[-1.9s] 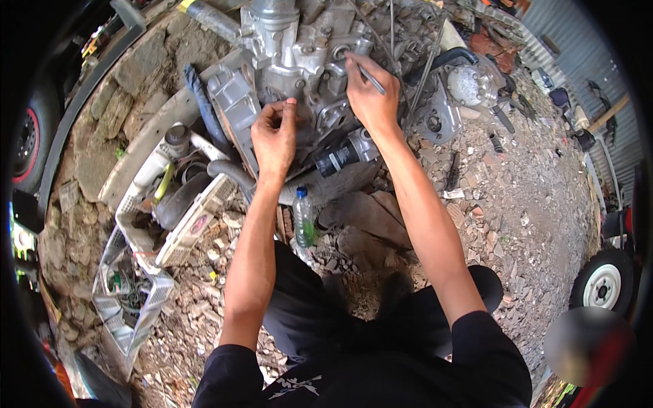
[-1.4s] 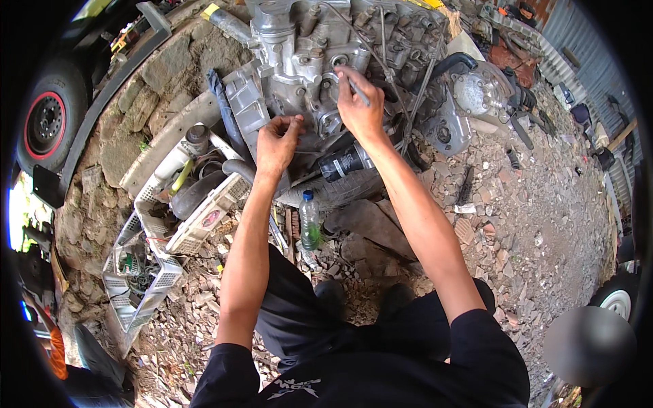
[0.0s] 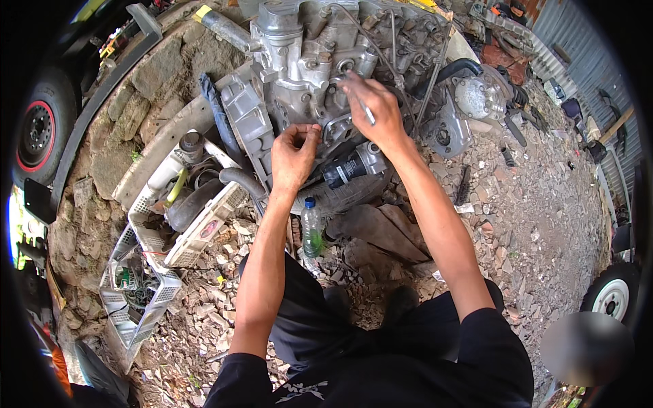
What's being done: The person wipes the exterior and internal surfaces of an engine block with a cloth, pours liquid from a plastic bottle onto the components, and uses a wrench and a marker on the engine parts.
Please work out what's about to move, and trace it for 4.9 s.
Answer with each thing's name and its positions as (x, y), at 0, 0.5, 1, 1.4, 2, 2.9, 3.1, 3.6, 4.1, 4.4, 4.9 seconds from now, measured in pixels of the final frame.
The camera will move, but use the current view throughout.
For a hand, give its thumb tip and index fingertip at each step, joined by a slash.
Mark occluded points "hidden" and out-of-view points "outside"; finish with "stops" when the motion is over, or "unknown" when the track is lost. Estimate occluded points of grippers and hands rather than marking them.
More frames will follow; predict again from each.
small brush with a white-grey handle: (362, 104) (367, 107) (371, 102) (372, 99) (383, 104) (369, 102) (391, 98) (370, 105) (388, 103) (396, 107) (363, 107)
small dark scrubbing cloth: (299, 142) (297, 142) (299, 142) (303, 142) (300, 141) (299, 141) (296, 141) (306, 137) (296, 138) (305, 132) (309, 131)
left hand: (318, 128)/(315, 133) (314, 129)/(310, 134) (316, 131)/(312, 133) (321, 130)/(317, 132) (317, 127)/(314, 130) (316, 127)/(314, 131) (313, 126)/(310, 130) (322, 125)/(318, 128) (312, 125)/(307, 127) (320, 120)/(315, 118) (324, 121)/(318, 117)
right hand: (354, 88)/(347, 81) (359, 95)/(353, 85) (359, 93)/(354, 86) (355, 86)/(351, 82) (363, 91)/(359, 88) (353, 87)/(351, 84) (372, 84)/(368, 80) (352, 91)/(349, 88) (376, 84)/(374, 81) (381, 91)/(377, 87) (346, 98)/(340, 93)

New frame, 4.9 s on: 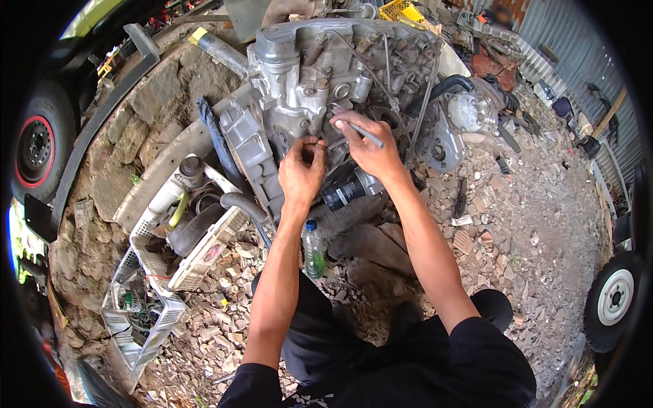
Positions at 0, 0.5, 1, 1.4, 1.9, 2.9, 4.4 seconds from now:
small brush with a white-grey handle: (359, 130) (368, 125) (375, 125) (371, 124) (373, 128) (390, 131) (355, 128)
right hand: (342, 122)/(337, 117) (350, 111)/(348, 107) (357, 111)/(353, 109) (354, 113)/(348, 111) (353, 117)/(347, 117) (373, 116)/(367, 113) (352, 130)/(342, 117)

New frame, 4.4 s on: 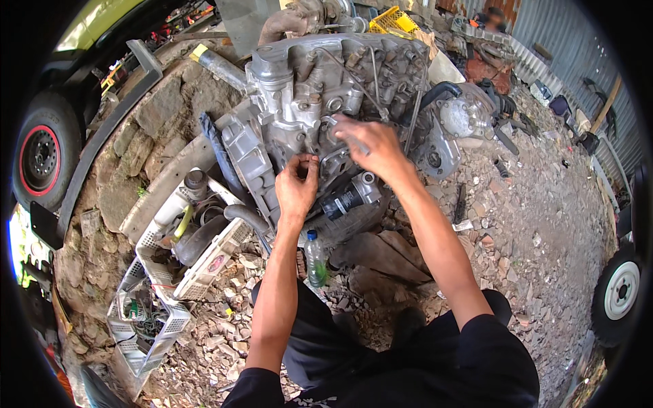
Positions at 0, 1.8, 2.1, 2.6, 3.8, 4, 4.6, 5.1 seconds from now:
small brush with a white-grey handle: (349, 139) (369, 140) (371, 141) (373, 142) (352, 145) (357, 151) (323, 213) (341, 239)
small dark scrubbing cloth: (302, 171) (300, 171) (299, 168) (299, 168) (301, 166) (298, 169) (302, 208) hidden
left hand: (314, 160)/(311, 159) (312, 157)/(309, 157) (311, 155)/(308, 155) (312, 156)/(308, 156) (312, 154)/(308, 153) (308, 156)/(307, 156) (307, 197)/(300, 209) (326, 260)/(297, 253)
right hand: (347, 141)/(336, 129) (348, 123)/(346, 122) (353, 120)/(349, 118) (354, 119)/(347, 120) (342, 126)/(336, 126) (338, 136)/(331, 138) (316, 213)/(321, 223) (336, 243)/(339, 251)

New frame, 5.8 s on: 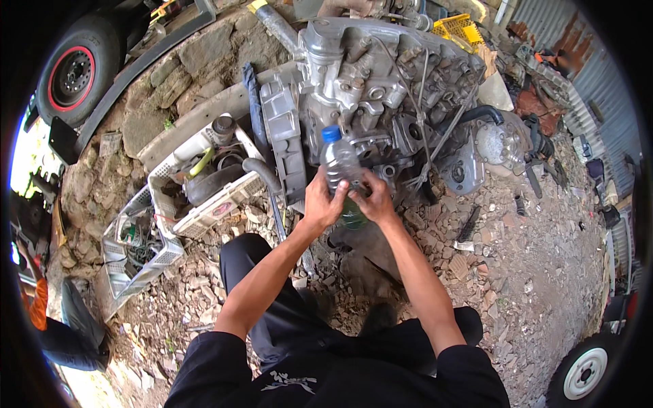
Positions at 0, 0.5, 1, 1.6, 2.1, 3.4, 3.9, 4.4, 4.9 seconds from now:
small brush with a white-grey handle: (359, 187) (384, 136) (417, 66) (413, 59) (409, 54) hidden hidden (353, 208) (412, 128)
clear plastic bottle with blue cap and green liquid: (343, 175) (378, 145) (385, 126) (376, 111) (369, 107) (332, 237) (332, 237) (305, 229) (305, 229)
small dark scrubbing cloth: hidden (358, 132) hidden hidden hidden (309, 129) (314, 146) (315, 145) (285, 122)
left hand: (348, 181)/(336, 165) (367, 129)/(361, 124) (343, 47)/(341, 26) (345, 48)/(346, 28) (345, 48)/(347, 28) (319, 128)/(312, 106) (327, 147)/(318, 117) (329, 144)/(318, 117) (298, 114)/(290, 104)
right hand: (346, 193)/(351, 171) (396, 118)/(394, 122) (397, 82)/(402, 89) (402, 79)/(400, 81) (402, 74)/(400, 76) (332, 241)/(351, 218) (328, 238)/(349, 233) (346, 215)/(358, 228) (407, 115)/(398, 114)

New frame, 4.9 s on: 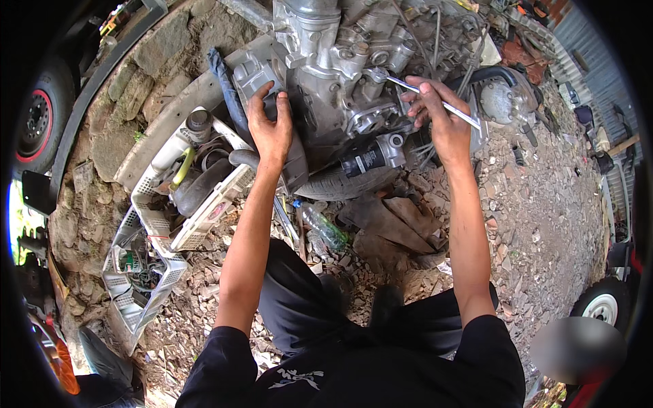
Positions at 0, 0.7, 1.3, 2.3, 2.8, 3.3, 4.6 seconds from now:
small brush with a white-grey handle: (428, 97) (362, 170) (350, 227) (364, 219) (386, 165) (431, 89) (405, 51)
clear plastic bottle with blue cap and green liquid: (322, 226) (322, 226) (323, 226) (329, 212) (330, 211) (326, 233) (326, 233)
small dark scrubbing cloth: (271, 106) hidden hidden hidden hidden (328, 167) (301, 7)
left hand: (285, 95)/(273, 85) (255, 167)/(254, 163) (326, 213)/(300, 216) (340, 211)/(320, 192) (336, 205)/(328, 194) (338, 156)/(332, 153) outside
right hand: (424, 83)/(409, 81) (349, 170)/(346, 153) (347, 226)/(343, 214) (354, 214)/(351, 205) (374, 161)/(371, 151) (411, 73)/(407, 65) (380, 38)/(377, 32)

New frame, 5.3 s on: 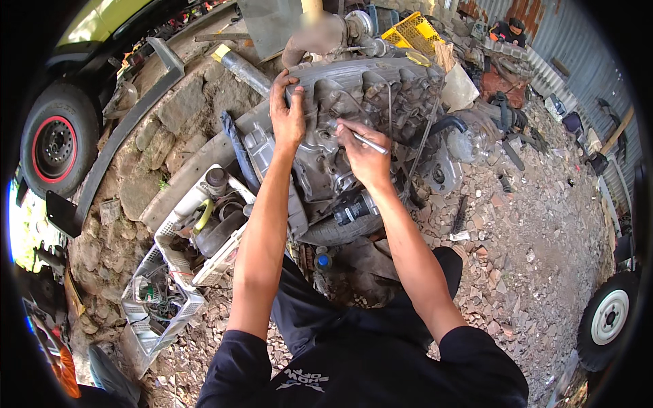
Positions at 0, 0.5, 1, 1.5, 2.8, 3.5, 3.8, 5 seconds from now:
small brush with a white-grey handle: (363, 140) (363, 135) (358, 130) (359, 121) (353, 128) (358, 118) (351, 118) (360, 125)
right hand: (341, 130)/(341, 122) (345, 125)/(344, 119) (343, 118)/(342, 114) (343, 111)/(344, 110) (333, 125)/(332, 122) (335, 119)/(335, 121) (326, 133)/(328, 136) (341, 124)/(342, 120)

